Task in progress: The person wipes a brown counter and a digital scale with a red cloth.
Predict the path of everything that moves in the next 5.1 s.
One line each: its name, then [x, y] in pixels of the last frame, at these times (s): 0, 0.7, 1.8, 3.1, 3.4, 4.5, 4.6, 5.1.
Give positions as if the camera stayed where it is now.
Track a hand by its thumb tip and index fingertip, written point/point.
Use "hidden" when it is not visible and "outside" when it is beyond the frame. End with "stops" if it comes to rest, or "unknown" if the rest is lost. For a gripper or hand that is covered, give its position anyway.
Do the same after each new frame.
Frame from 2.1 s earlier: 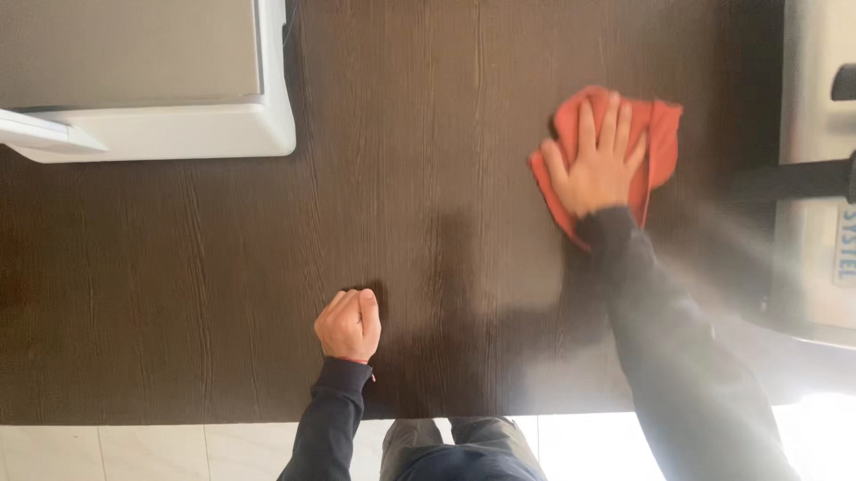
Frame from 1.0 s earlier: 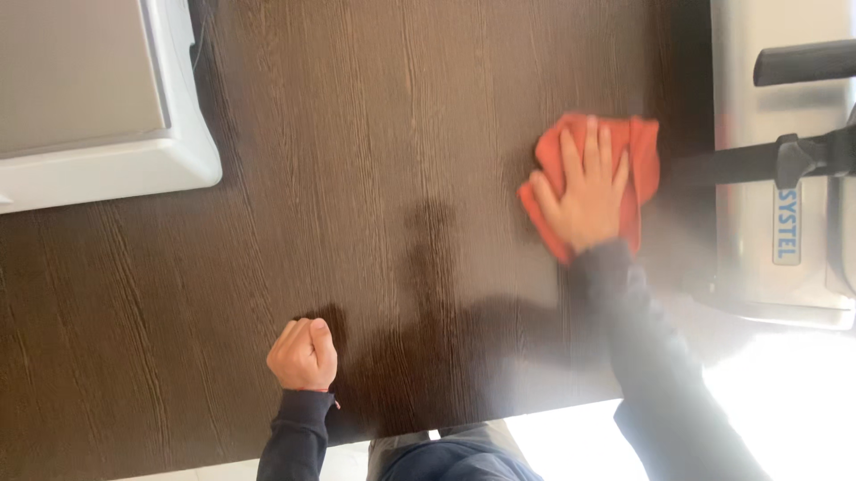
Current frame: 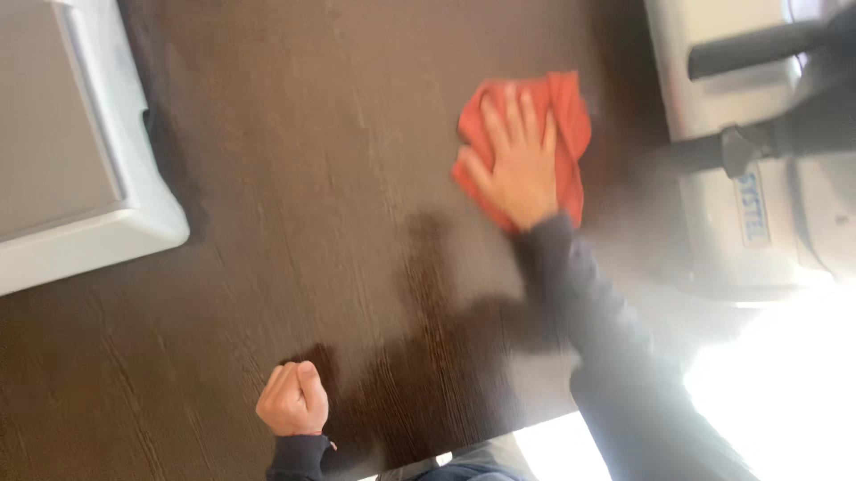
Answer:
red cloth: [524, 147] [567, 243] [192, 410] outside outside outside outside outside
left hand: [304, 367]/[307, 397] [314, 352]/[317, 389] outside/[114, 478] outside/[89, 471] outside outside outside outside/[136, 477]
right hand: [465, 153]/[488, 101] [514, 217]/[554, 190] [156, 408]/[140, 374] [323, 405]/[317, 372] [323, 404]/[321, 369] [335, 400]/[330, 364] [327, 402]/[327, 363] [319, 412]/[314, 377]

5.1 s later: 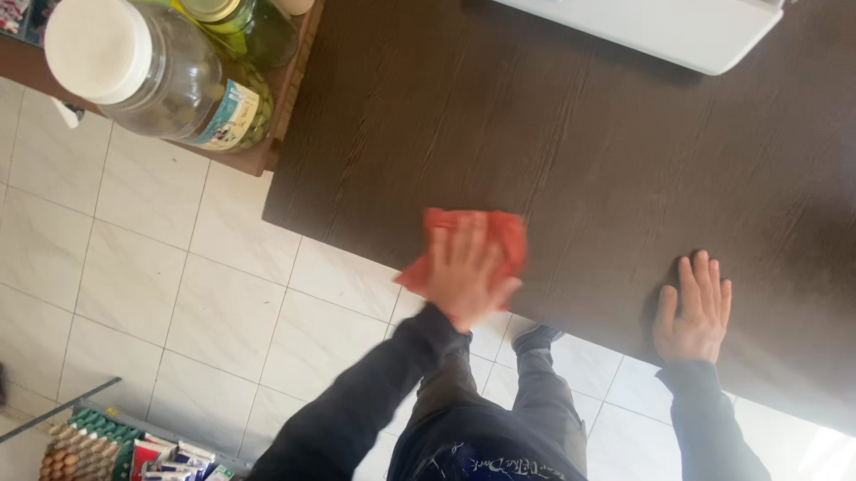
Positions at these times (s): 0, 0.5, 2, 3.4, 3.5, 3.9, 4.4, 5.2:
red cloth: [468, 254] [533, 118] [331, 175] [410, 37] outside outside [509, 90] [512, 233]
left hand: [514, 272]/[489, 238] [587, 135]/[572, 85] [361, 150]/[337, 127] [303, 155]/[308, 180] [299, 156]/[306, 181] [301, 162]/[308, 185] [304, 167]/[306, 191] [288, 156]/[294, 179]
right hand: [673, 291]/[686, 261] [672, 294]/[683, 264] [667, 290]/[684, 261] [383, 70]/[364, 18] [373, 23]/outside outside [463, 94]/[486, 47] [471, 228]/[499, 187]

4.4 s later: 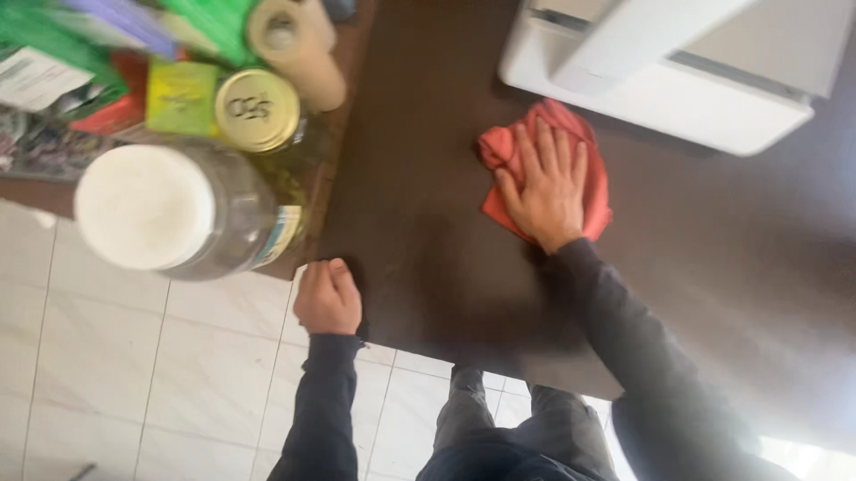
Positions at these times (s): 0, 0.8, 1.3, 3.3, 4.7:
red cloth: [548, 174] [560, 311] [776, 376] [659, 361] outside
left hand: [337, 263]/[338, 285] [316, 251]/[320, 270] [316, 253]/[318, 267] [318, 236]/[307, 246] [587, 292]/[559, 316]
right hand: [500, 177]/[522, 132] [516, 308]/[543, 268] [747, 343]/[789, 328] [631, 340]/[683, 325] outside

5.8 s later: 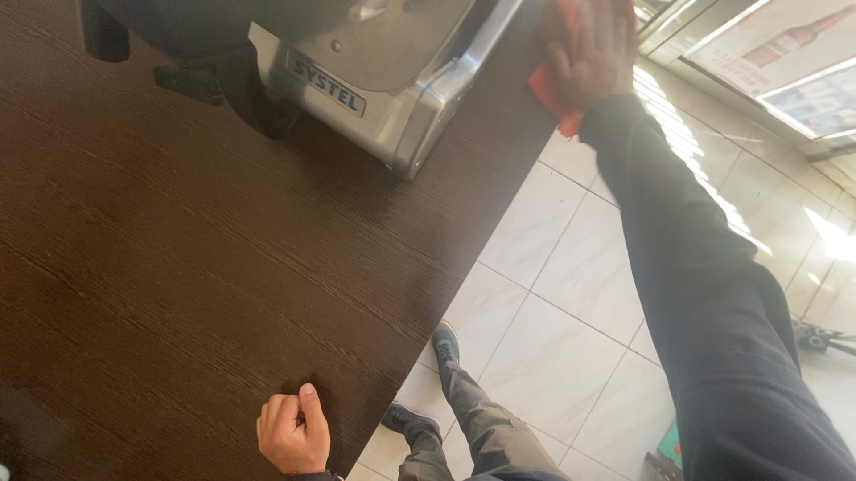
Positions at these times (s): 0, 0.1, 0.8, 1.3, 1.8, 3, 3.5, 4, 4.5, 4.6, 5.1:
red cloth: [578, 56] [578, 51] [433, 267] [301, 261] [287, 471] [165, 133] [74, 438] [271, 467] outside outside outside
left hand: [304, 385]/[307, 421] [306, 381]/[311, 416] [338, 382]/[331, 410] outside outside outside outside outside outside outside outside
right hand: [551, 48]/[553, 19] [556, 35]/outside [393, 287]/[410, 237] [271, 288]/[246, 256] outside [120, 150]/[117, 100] outside/[6, 468] outside outside outside outside

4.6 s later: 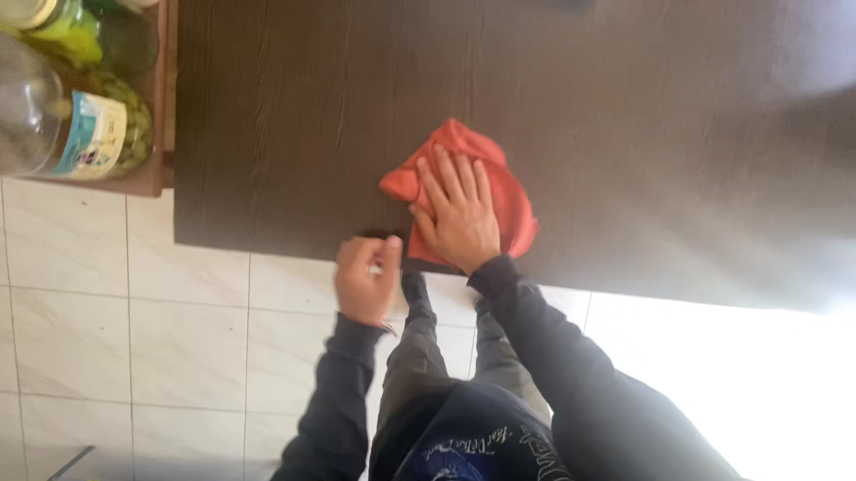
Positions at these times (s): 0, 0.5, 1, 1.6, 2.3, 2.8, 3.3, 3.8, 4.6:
red cloth: [460, 192] [589, 224] [251, 197] [427, 154] [280, 208] [468, 274] [645, 320] [822, 343] outside
left hand: [397, 244]/[389, 261] [291, 288]/[293, 308] [230, 315]/[242, 333] [245, 310]/[253, 328] [276, 312]/[281, 328] [375, 303]/[365, 319] [508, 322]/[491, 335] [757, 367]/[720, 363] [813, 349]/[789, 360]
right hand: [419, 206]/[428, 161] [550, 210]/[573, 178] [207, 225]/[195, 178] [384, 163]/[389, 114] [239, 233]/[226, 183] [423, 262]/[449, 228] [613, 299]/[651, 279] [794, 320]/[837, 302] outside

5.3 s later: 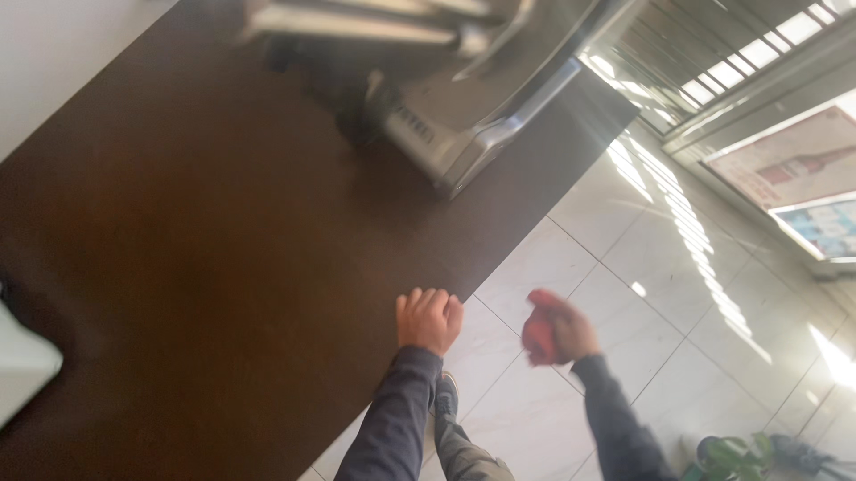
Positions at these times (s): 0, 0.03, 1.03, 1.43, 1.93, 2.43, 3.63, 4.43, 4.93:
red cloth: [542, 329] [533, 343] outside outside outside hidden hidden hidden hidden
left hand: [446, 296]/[441, 313] [448, 296]/[442, 313] outside outside outside unknown
right hand: [551, 303]/[533, 292] [538, 316]/[520, 305] outside outside outside unknown

